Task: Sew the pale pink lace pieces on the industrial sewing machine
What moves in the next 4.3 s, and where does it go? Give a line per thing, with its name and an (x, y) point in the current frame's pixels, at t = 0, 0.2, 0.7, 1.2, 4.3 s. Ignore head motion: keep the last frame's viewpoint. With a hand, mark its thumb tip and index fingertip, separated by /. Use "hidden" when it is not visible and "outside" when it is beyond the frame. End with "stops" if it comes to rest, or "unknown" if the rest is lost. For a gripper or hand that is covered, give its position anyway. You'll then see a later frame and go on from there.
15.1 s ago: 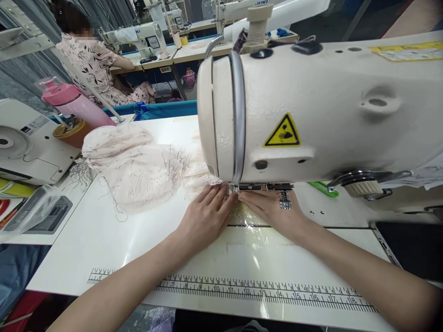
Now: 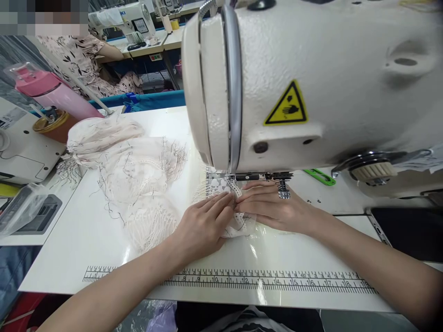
pale pink lace piece: (186, 214) (184, 213) (185, 212) (184, 209) (180, 201)
left hand: (219, 221)/(233, 211) (221, 221)/(233, 212) (226, 216)/(237, 202) (226, 215)/(235, 206) (224, 203)/(231, 187)
right hand: (246, 210)/(238, 211) (245, 211)/(237, 211) (247, 203)/(239, 202) (246, 206)/(235, 208) (246, 195)/(239, 201)

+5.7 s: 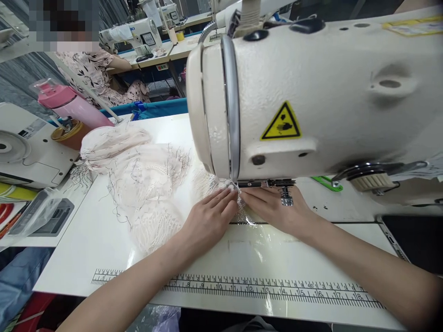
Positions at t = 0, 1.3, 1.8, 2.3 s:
left hand: (233, 208)/(239, 202) (229, 204)/(236, 190) stops
right hand: (260, 192)/(246, 196) (254, 197)/(239, 203) (260, 196)/(241, 196) (255, 196)/(241, 184)

